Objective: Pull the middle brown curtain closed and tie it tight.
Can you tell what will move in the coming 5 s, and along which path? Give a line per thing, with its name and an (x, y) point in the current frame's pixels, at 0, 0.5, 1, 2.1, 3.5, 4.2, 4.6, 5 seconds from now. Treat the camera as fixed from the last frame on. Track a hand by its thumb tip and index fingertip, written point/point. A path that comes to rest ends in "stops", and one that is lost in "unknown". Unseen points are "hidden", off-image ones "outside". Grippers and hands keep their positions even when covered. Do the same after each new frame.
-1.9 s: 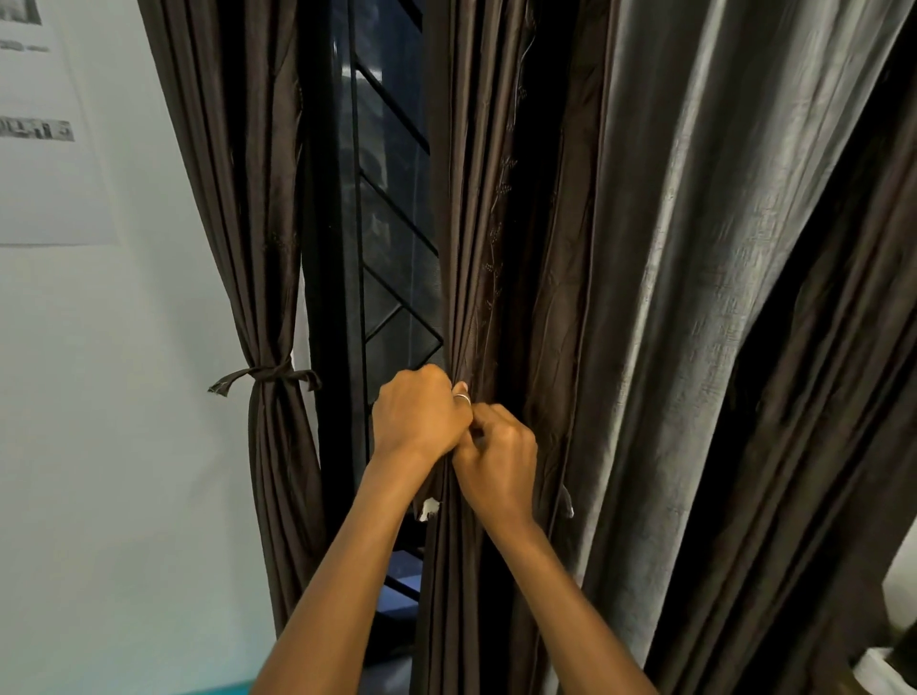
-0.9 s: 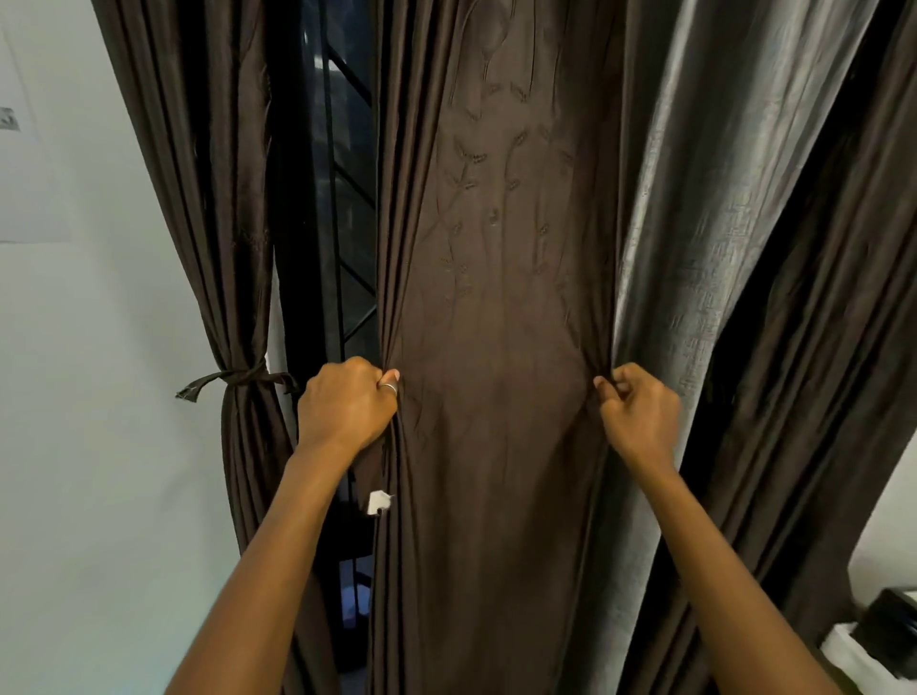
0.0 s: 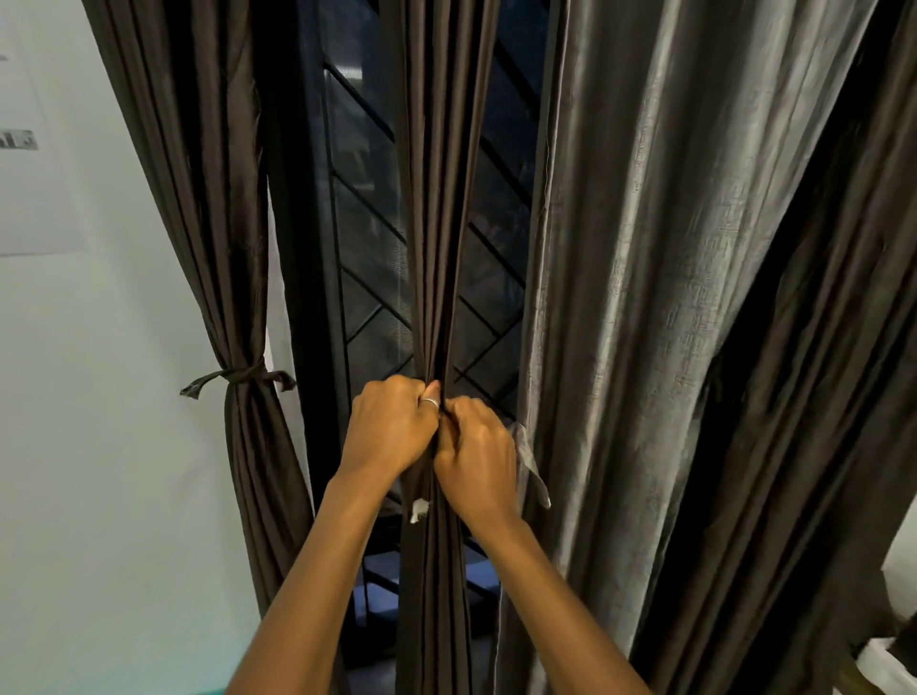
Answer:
brown curtain: (434, 315) (457, 320) (449, 313) (438, 321) (413, 289) (419, 287) (424, 298) (412, 298)
brown curtain tie strap: (415, 492) (415, 492) (415, 492) (415, 492) (415, 492) (401, 475) (438, 443) (428, 440)
left hand: (437, 378)/(421, 422) (463, 383)/(448, 431) (446, 385)/(432, 430) (420, 377)/(404, 421) (429, 375)/(420, 370) (425, 373)/(414, 376) (422, 370)/(412, 402) (410, 373)/(399, 403)
right hand: (448, 412)/(443, 417) (467, 427)/(463, 438) (459, 421)/(451, 420) (456, 383)/(465, 387) (455, 386)/(451, 365) (452, 367)/(473, 395) (454, 375)/(444, 398) (441, 389)/(416, 383)

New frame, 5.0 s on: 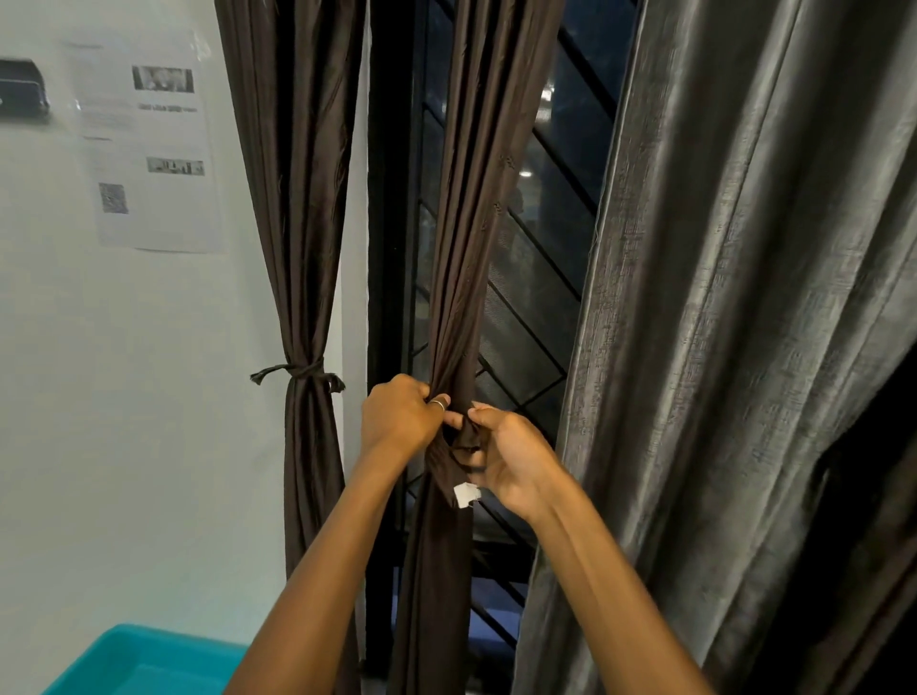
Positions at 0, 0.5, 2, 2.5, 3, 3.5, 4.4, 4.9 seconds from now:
brown curtain tie strap: (449, 466) (425, 469) (434, 498) (406, 521) (437, 463) (432, 415) (442, 406) (438, 413)
left hand: (444, 396)/(423, 422) (451, 397)/(430, 425) (448, 405)/(448, 410) (460, 395)/(465, 408) (428, 398)/(439, 413) (418, 408)/(432, 423) (426, 434)/(429, 409) (437, 430)/(433, 422)
right hand: (469, 417)/(447, 406) (466, 418)/(449, 399) (454, 430)/(434, 429) (416, 453)/(414, 441) (440, 477)/(438, 487) (443, 410)/(436, 409) (443, 392)/(467, 382) (444, 396)/(457, 396)

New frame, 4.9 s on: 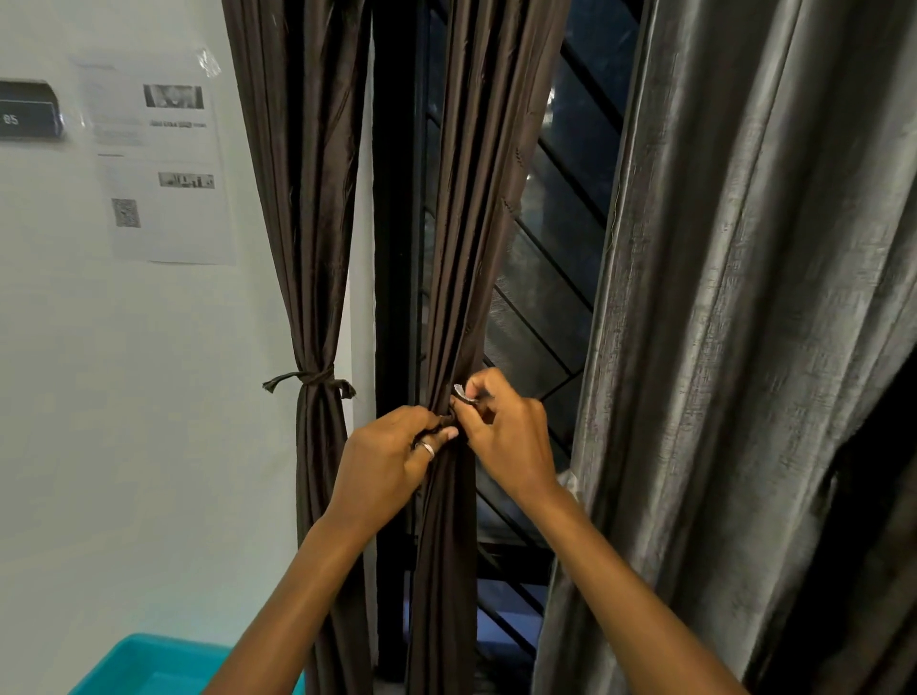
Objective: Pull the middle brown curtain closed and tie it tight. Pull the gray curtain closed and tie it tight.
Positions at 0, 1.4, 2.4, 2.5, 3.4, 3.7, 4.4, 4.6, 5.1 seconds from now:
brown curtain: (457, 322) (460, 322) (471, 325) (474, 325) (481, 341) (486, 375) stops
gray curtain: (734, 344) (734, 344) (734, 344) (734, 344) (734, 344) (690, 354) (558, 390) (566, 413) (676, 467)
brown curtain tie strap: (451, 416) (454, 420) (472, 431) (471, 431) (483, 425) (485, 407) stops
left hand: (451, 432)/(446, 424) (454, 409)/(451, 417) (458, 421)/(444, 439) (454, 422)/(440, 440) (464, 425)/(458, 434) (473, 430)/(468, 439) (515, 481)/(506, 492) (534, 487)/(514, 517) (534, 538)/(530, 568)
right hand: (456, 399)/(469, 398) (450, 437)/(455, 430) (499, 444)/(501, 445) (508, 444)/(508, 445) (507, 450)/(521, 431) (584, 460)/(602, 453) (511, 503)/(509, 519) (525, 516)/(521, 535) (544, 572)/(535, 575)

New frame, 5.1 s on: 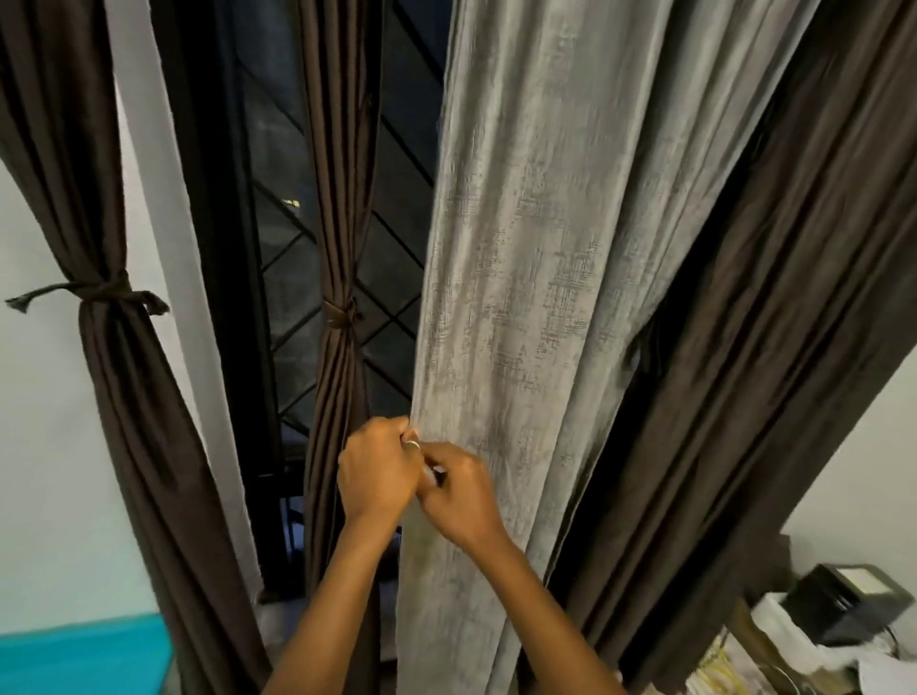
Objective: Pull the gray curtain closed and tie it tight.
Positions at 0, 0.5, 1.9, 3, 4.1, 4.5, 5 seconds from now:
gray curtain: (523, 322) (591, 364) (562, 326) (575, 360) (621, 348) (639, 349) (642, 345)
left hand: (402, 435)/(399, 463) (427, 455)/(411, 497) (453, 425)/(450, 444) (462, 413)/(457, 435) (498, 424)/(496, 449) (533, 407)/(514, 441) (512, 411)/(509, 437)
right hand: (413, 465)/(405, 469) (536, 427)/(559, 402) (455, 443)/(452, 444) (596, 411)/(616, 412) (508, 437)/(506, 436) (507, 445)/(511, 440) (520, 444)/(509, 431)

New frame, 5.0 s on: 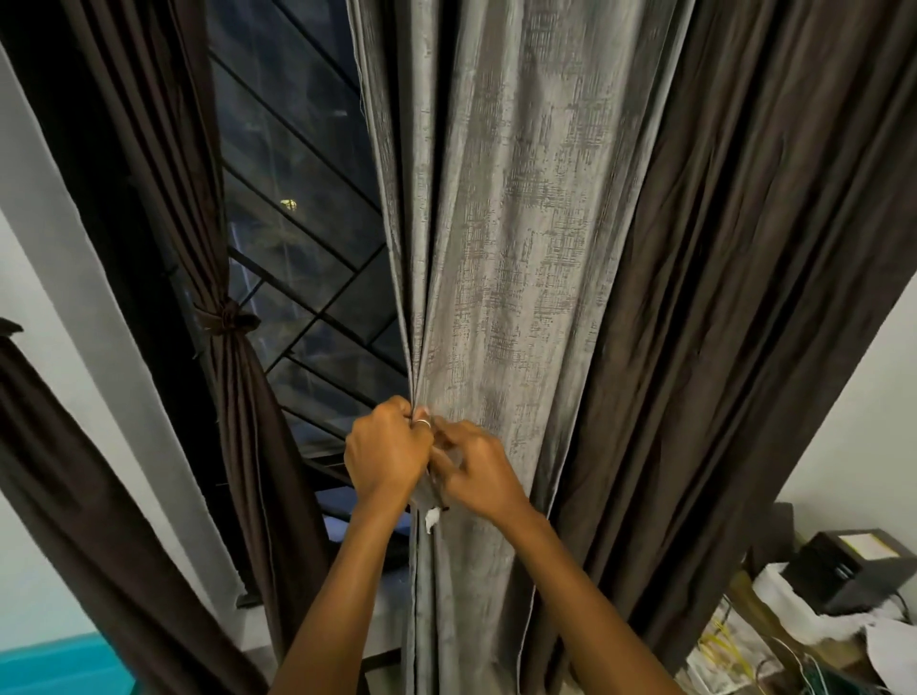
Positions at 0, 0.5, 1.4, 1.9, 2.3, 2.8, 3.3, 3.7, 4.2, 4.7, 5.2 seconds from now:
gray curtain: (502, 330) (491, 334) (523, 344) (528, 343) (531, 342) (536, 346) (520, 333) (505, 320) (521, 320) (484, 318) (480, 309)
left hand: (417, 408)/(410, 437) (410, 408)/(396, 440) (436, 413)/(413, 451) (440, 415)/(419, 455) (448, 416)/(438, 457) (457, 416)/(444, 444) (446, 410)/(436, 444) (432, 412)/(410, 452) (438, 406)/(424, 444) (464, 409)/(451, 448) (461, 417)/(453, 453)
right hand: (429, 442)/(424, 428) (525, 398)/(542, 378) (467, 446)/(475, 456) (454, 450)/(456, 461) (459, 453)/(451, 461) (460, 447)/(459, 469) (459, 450)/(449, 453) (565, 403)/(593, 392) (596, 398)/(607, 419) (502, 445)/(500, 458) (470, 438)/(462, 445)

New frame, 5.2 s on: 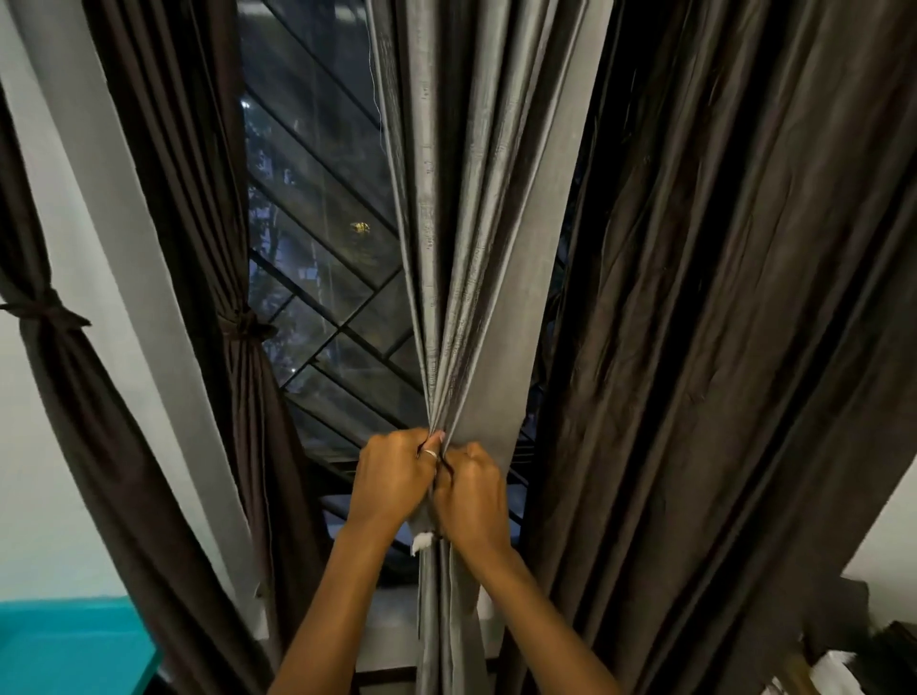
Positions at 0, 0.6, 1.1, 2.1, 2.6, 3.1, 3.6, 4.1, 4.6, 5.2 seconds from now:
gray curtain: (466, 330) (465, 325) (477, 333) (468, 343) (452, 336) (448, 336) (437, 331) (452, 323) (443, 323) (438, 328)
gray curtain tie strap: (421, 530) (421, 530) (421, 530) (421, 530) (421, 530) (421, 530) (378, 561) (494, 453) (491, 441) (453, 461)
left hand: (437, 431)/(426, 465) (441, 431)/(433, 441) (450, 456)/(454, 427) (454, 444)/(438, 455) (486, 453)/(444, 456) (458, 450)/(460, 421) (447, 447)/(452, 425) (460, 447)/(459, 428) (452, 444)/(442, 433) (435, 434)/(445, 423)
right hand: (445, 453)/(439, 459) (434, 474)/(426, 471) (490, 442)/(494, 409) (483, 471)/(485, 467) (413, 505)/(447, 443) (476, 459)/(469, 414) (466, 452)/(449, 459) (484, 478)/(476, 444) (498, 430)/(491, 438) (479, 442)/(452, 439)

